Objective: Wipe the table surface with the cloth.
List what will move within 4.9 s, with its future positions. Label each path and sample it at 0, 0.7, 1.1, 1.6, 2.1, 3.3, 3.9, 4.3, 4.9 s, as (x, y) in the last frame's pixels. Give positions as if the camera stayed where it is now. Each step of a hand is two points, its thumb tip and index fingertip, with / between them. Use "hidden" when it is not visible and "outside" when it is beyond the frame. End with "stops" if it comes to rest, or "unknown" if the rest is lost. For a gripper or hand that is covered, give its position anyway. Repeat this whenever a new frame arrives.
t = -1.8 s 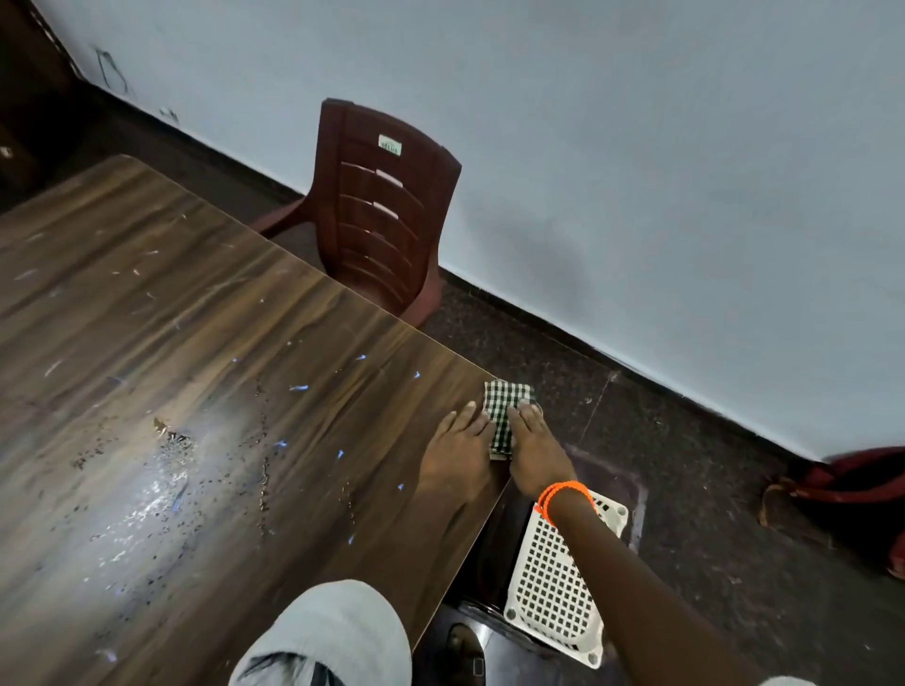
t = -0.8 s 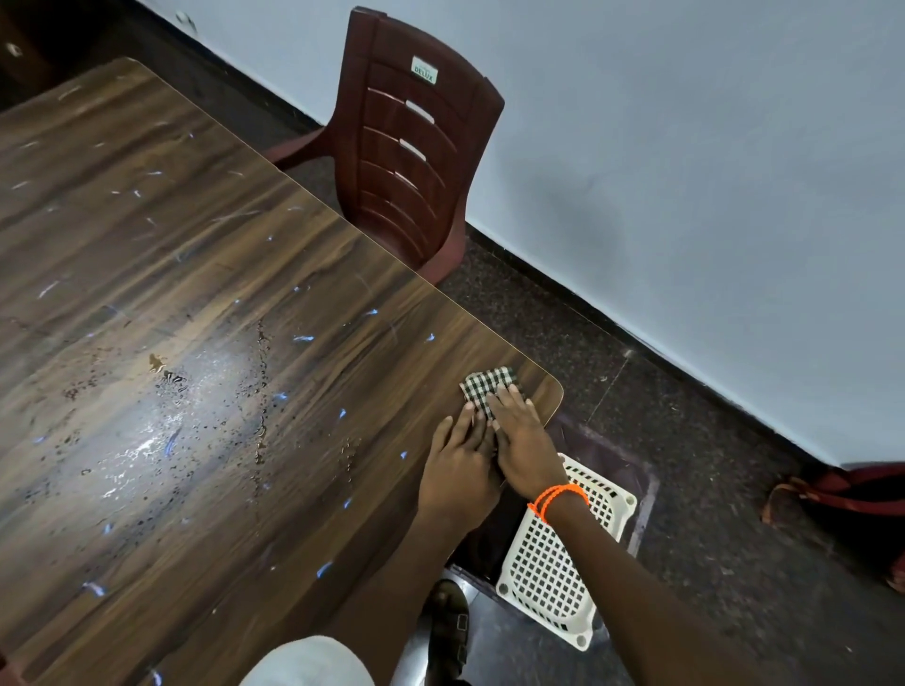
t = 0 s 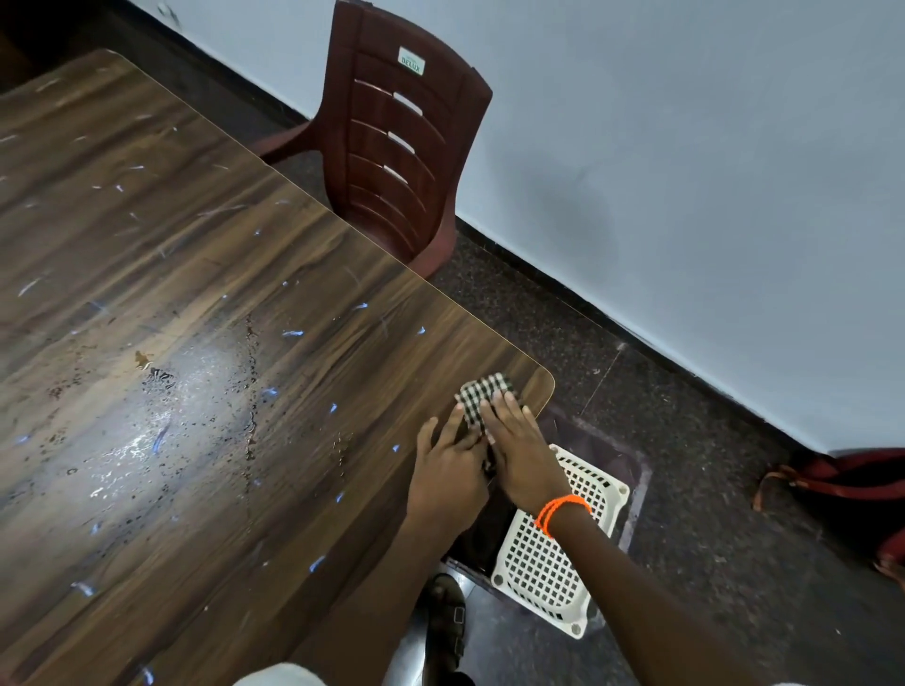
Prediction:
checkered cloth: (484, 400) (454, 429) (459, 347) (497, 369) (462, 436) (406, 496) (353, 531) (327, 579) (306, 638)
left hand: (488, 465)/(488, 444) (425, 468)/(428, 435) (406, 473)/(413, 442) (407, 474)/(416, 446) (402, 507)/(410, 480) (232, 645)/(234, 609) outside outside outside
right hand: (496, 434)/(487, 400) (468, 464)/(456, 427) (460, 370)/(462, 336) (497, 395)/(509, 364) (477, 473)/(471, 428) (414, 538)/(416, 486) (355, 577)/(368, 521) (339, 628)/(342, 566) outside/(323, 628)

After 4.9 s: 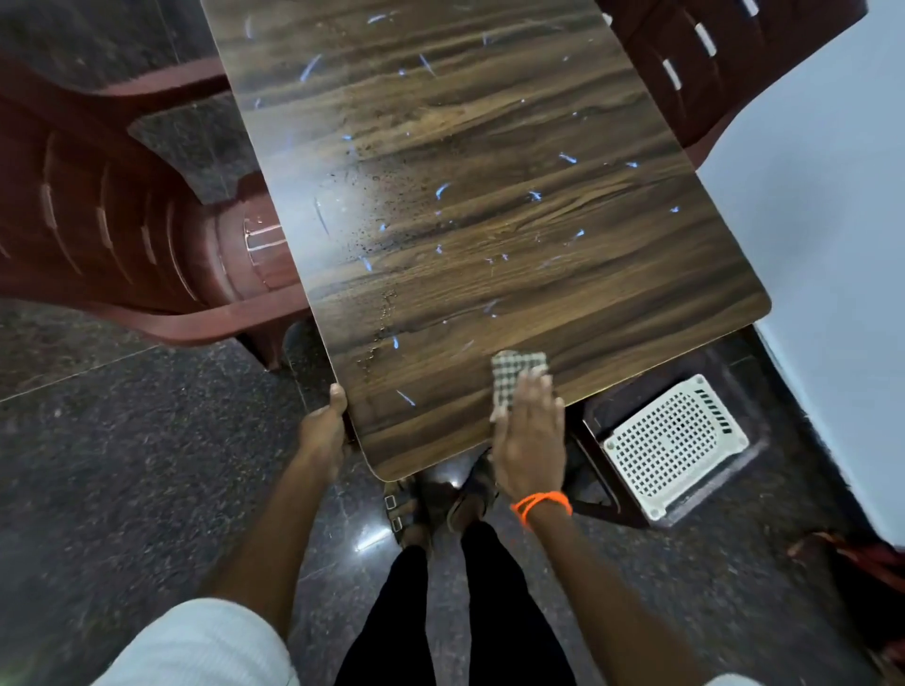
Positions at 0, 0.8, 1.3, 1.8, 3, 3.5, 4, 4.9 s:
checkered cloth: (515, 376) (401, 415) (373, 408) (341, 361) (333, 352) (381, 250) (343, 200) (406, 256)
left hand: (342, 388)/(364, 406) (349, 407)/(373, 414) (309, 401)/(358, 413) (291, 401)/(355, 407) (339, 387)/(346, 373) (309, 326)/(325, 314) (294, 274)/(307, 273) (292, 241)/(309, 236)
right hand: (506, 413)/(527, 378) (403, 467)/(408, 418) (380, 451)/(381, 404) (349, 396)/(349, 356) (353, 385)/(337, 349) (384, 282)/(391, 253) (348, 228)/(354, 198) (400, 287)/(419, 257)

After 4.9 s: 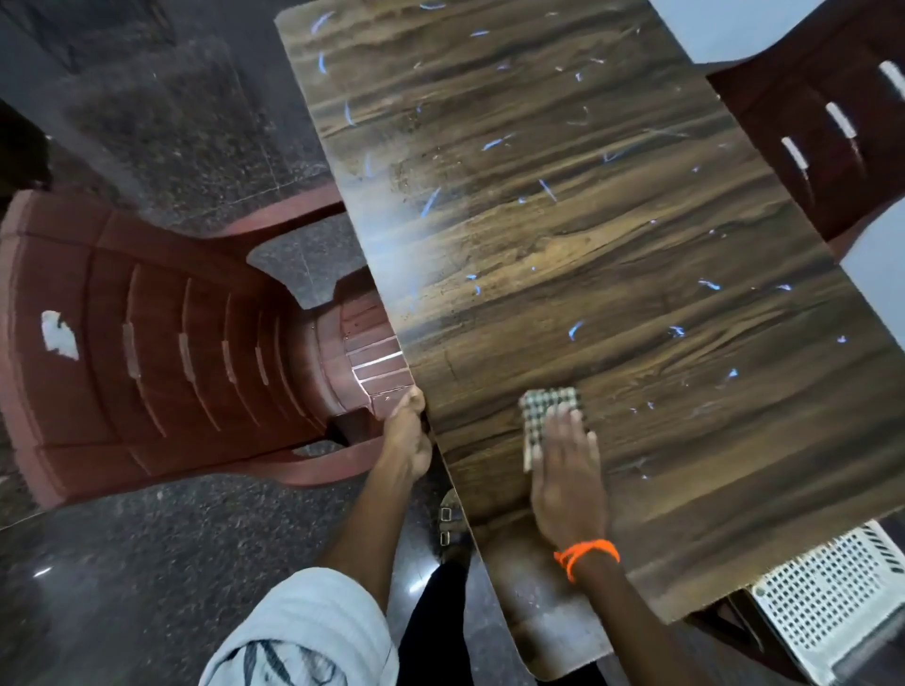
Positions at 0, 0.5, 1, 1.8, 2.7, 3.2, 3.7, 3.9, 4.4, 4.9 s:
checkered cloth: (546, 413) (585, 397) (649, 416) (595, 351) (656, 373) (727, 356) (761, 342) (664, 312) (812, 413) (656, 333)
left hand: (421, 393)/(438, 388) (423, 398)/(431, 392) (545, 441)/(524, 390) (554, 434)/(527, 410) (561, 366)/(567, 339) (588, 358)/(585, 330) (598, 354)/(598, 323) (592, 360)/(591, 328) (591, 359)/(585, 327) (614, 355)/(615, 326)
right hand: (543, 451)/(559, 414) (578, 434)/(594, 400) (633, 442)/(654, 416) (591, 385)/(603, 354) (631, 400)/(666, 378) (705, 374)/(733, 363) (730, 358)/(761, 349) (648, 338)/(671, 315) (775, 417)/(801, 424) (646, 365)/(664, 336)

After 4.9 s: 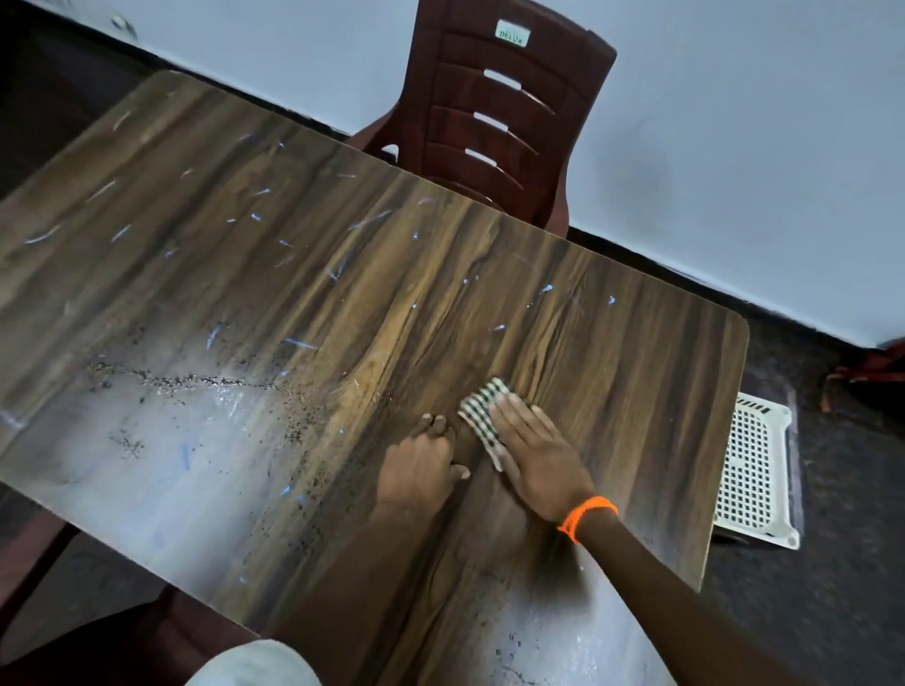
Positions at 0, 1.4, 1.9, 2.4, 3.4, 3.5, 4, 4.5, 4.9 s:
checkered cloth: (486, 410) (512, 288) (644, 282) (618, 295) (500, 238) (473, 244) (472, 205) (424, 192) (448, 230)
left hand: (468, 466)/(450, 431) (479, 420)/(465, 391) (495, 399)/(494, 360) (497, 401)/(491, 357) (491, 391)/(475, 337) (484, 390)/(464, 334) (476, 387)/(463, 334) (471, 381)/(463, 333) (479, 391)/(463, 336)
right hand: (500, 447)/(495, 407) (513, 317)/(520, 289) (629, 299)/(653, 286) (616, 317)/(629, 294) (500, 261)/(511, 236) (470, 266)/(478, 240) (466, 224)/(486, 202) (426, 210)/(433, 185) (453, 250)/(458, 224)

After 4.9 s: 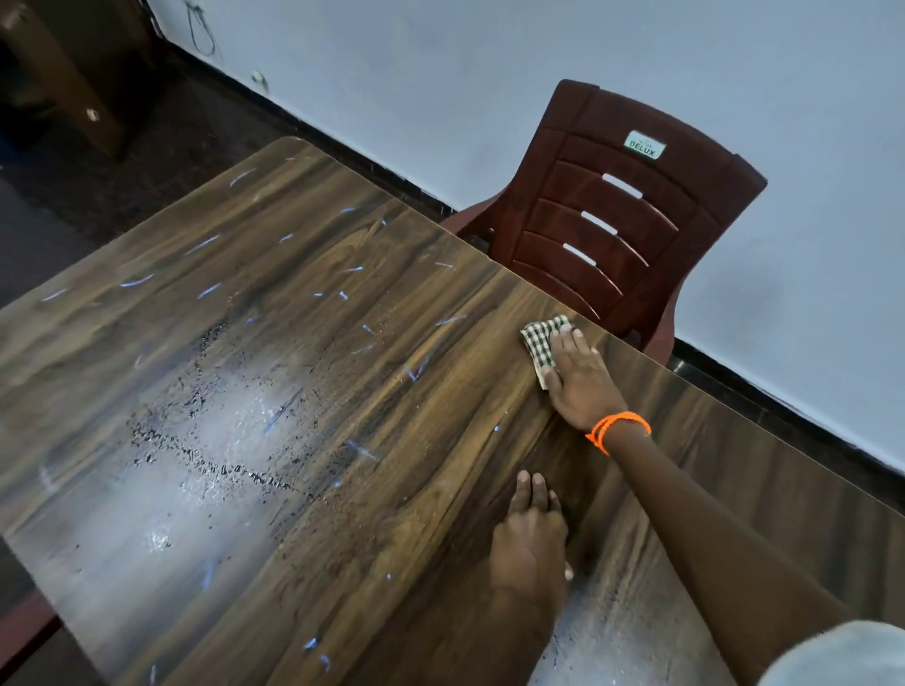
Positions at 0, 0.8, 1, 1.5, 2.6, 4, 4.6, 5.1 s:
checkered cloth: (546, 344) (482, 497) (572, 455) (510, 553) (319, 660) (196, 663) (162, 570) (200, 491)
left hand: (562, 559)/(550, 479) (531, 671)/(515, 649) outside/(500, 657) outside outside outside outside outside
right hand: (550, 369)/(558, 337) (507, 535)/(494, 483) (578, 492)/(587, 446) (535, 605)/(525, 544) outside/(334, 639) outside/(216, 636) (187, 601)/(180, 547) (203, 534)/(221, 477)

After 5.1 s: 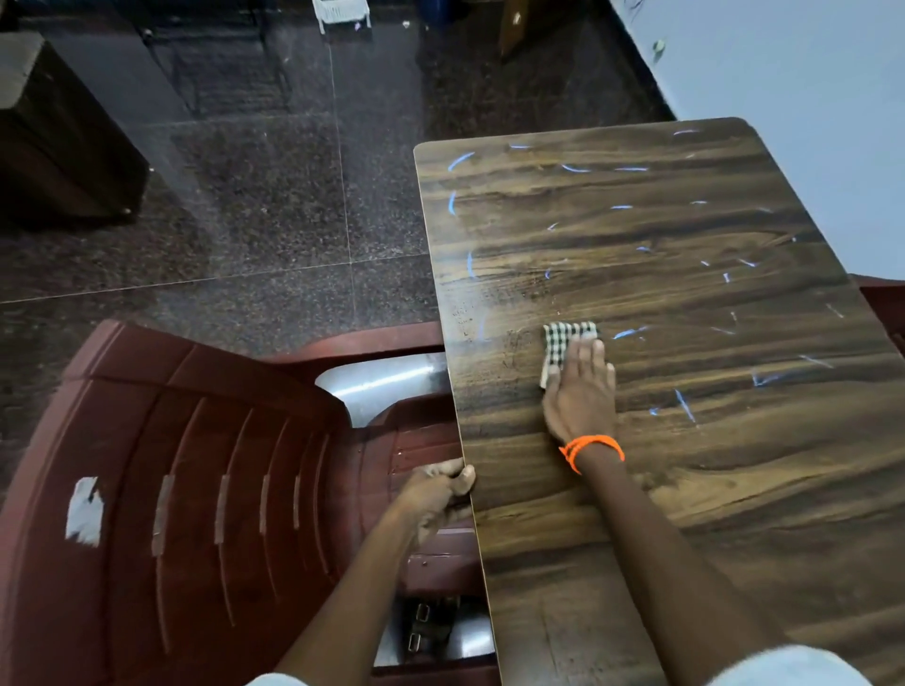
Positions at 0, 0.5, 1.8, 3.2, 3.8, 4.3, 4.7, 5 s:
checkered cloth: (566, 344) (456, 382) (650, 427) (581, 333) (604, 381) (715, 423) (679, 363) (779, 369)
left hand: (478, 477)/(484, 466) (479, 476)/(488, 466) (492, 424)/(495, 394) (505, 430)/(494, 358) (520, 439)/(482, 348) (605, 418)/(604, 342) (591, 399)/(601, 341) (588, 407)/(603, 337)
right hand: (557, 373)/(575, 346) (472, 411)/(462, 373) (653, 465)/(662, 426) (590, 361)/(593, 328) (613, 416)/(614, 378) (711, 456)/(726, 428) (680, 396)/(688, 367) (768, 391)/(782, 377)

